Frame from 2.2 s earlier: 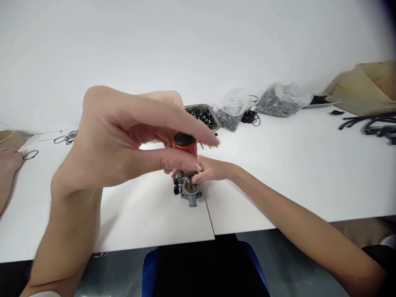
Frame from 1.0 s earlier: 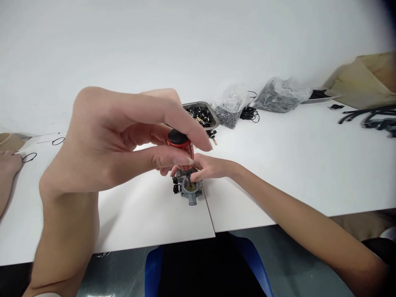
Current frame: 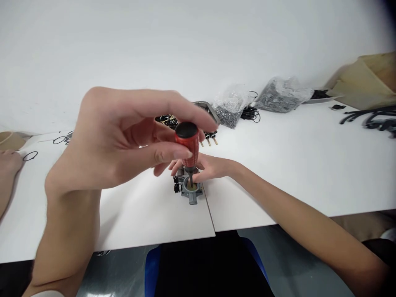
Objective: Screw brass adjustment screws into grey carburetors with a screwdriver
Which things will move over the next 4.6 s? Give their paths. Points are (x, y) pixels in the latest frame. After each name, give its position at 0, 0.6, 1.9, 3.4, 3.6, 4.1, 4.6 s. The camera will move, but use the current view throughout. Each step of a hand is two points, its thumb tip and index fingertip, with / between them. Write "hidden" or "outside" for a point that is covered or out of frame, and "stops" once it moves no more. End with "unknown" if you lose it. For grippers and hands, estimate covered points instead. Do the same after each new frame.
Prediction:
red and black screwdriver: (189, 148) (184, 151) (187, 150) (188, 154) (189, 157) (195, 154) (183, 153)
left hand: (197, 152)/(209, 125) (184, 155)/(207, 153) (191, 145)/(230, 131) unknown

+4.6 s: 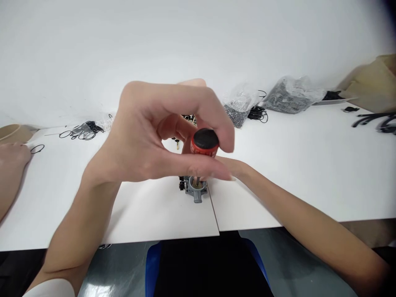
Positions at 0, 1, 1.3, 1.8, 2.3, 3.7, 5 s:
red and black screwdriver: (203, 151) (212, 148) (211, 151) (210, 147) (209, 146) (205, 147) (207, 131)
left hand: (234, 180)/(227, 150) (237, 174)/(236, 143) (228, 177)/(213, 148) (225, 160)/(226, 134) (209, 145)/(240, 133) unknown

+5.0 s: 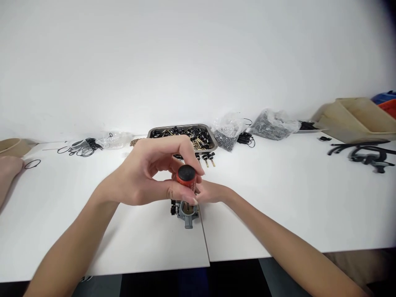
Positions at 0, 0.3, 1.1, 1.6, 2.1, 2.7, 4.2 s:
red and black screwdriver: (187, 183) (185, 183) (188, 186) (188, 179) (197, 194) (183, 194) (196, 188)
left hand: (200, 205)/(202, 180) (196, 204)/(197, 180) (199, 207)/(209, 179) (197, 192)/(212, 180) (210, 220)/(200, 194) (207, 229)/(208, 174) (205, 207)/(208, 183)

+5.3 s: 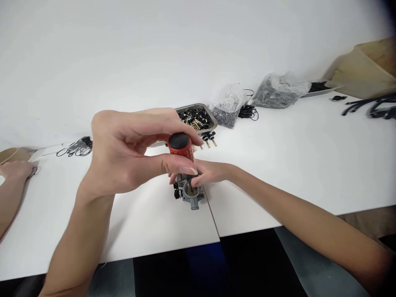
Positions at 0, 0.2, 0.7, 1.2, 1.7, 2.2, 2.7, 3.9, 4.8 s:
red and black screwdriver: (183, 154) (183, 153) (181, 154) (183, 148) (185, 153) (180, 157) (185, 152) (183, 151) (126, 155)
grey carburetor: (191, 191) (191, 191) (190, 192) (191, 191) (191, 192) (191, 191) (192, 191) (191, 191) (181, 209)
left hand: (202, 169)/(205, 142) (202, 167)/(208, 143) (189, 161)/(211, 142) (196, 149)/(203, 132) (196, 173)/(188, 148) (189, 163)/(197, 142) (190, 149)/(202, 137) (198, 166)/(188, 140) (115, 155)/(114, 156)
right hand: (190, 187)/(172, 184) (189, 186)/(171, 182) (190, 187)/(172, 184) (191, 186)/(172, 184) (190, 187)/(171, 183) (190, 188)/(173, 184) (192, 188)/(172, 184) (190, 188)/(170, 184) (178, 186)/(170, 165)

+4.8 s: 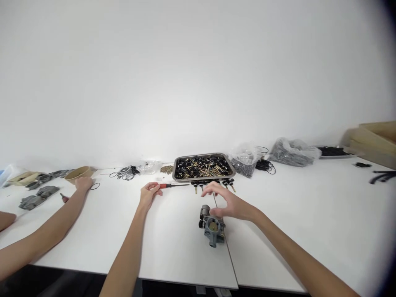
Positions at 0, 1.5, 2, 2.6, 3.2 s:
red and black screwdriver: (167, 186) (179, 225) (184, 228) (186, 227) (200, 207)
grey carburetor: (212, 225) (376, 201) (369, 195) (388, 197) (388, 197)
left hand: (162, 184)/(158, 184) (172, 229)/(170, 228) (176, 235)/(174, 231) (178, 233)/(174, 231) (192, 209)/(189, 206)
right hand: (209, 214)/(202, 199) (380, 197)/(374, 191) (361, 188)/(350, 175) (234, 188)/(233, 191) (220, 187)/(219, 184)

